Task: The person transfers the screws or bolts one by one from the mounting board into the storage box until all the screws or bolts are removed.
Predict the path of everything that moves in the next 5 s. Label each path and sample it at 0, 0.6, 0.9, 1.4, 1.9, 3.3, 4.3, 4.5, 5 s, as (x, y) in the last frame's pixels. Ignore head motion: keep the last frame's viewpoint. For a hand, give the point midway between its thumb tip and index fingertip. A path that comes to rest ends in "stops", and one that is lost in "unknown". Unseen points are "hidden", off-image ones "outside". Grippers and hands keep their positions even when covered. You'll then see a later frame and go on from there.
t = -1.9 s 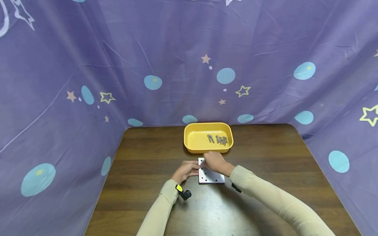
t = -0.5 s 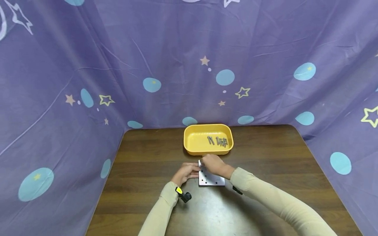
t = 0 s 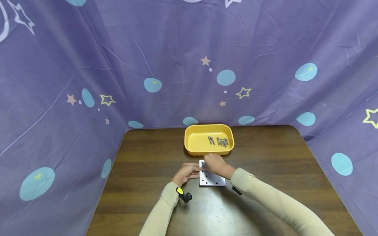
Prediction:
silver metal bolt: (204, 167) (204, 167) (204, 166) (204, 167) (204, 167) hidden (205, 166) (206, 166) (206, 155)
right hand: (201, 166) (201, 165) (201, 165) (202, 165) (202, 166) (200, 166) (201, 165) (202, 164) (203, 154)

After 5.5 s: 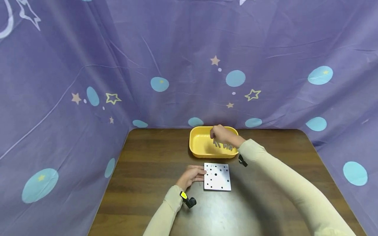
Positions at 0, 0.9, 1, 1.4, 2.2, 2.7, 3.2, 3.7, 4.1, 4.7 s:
silver metal bolt: (214, 141) hidden hidden hidden hidden (202, 150) stops
right hand: (209, 140) (209, 135) (208, 136) (208, 138) (207, 137) (206, 136) (206, 140) (218, 149) (223, 163) (225, 172)

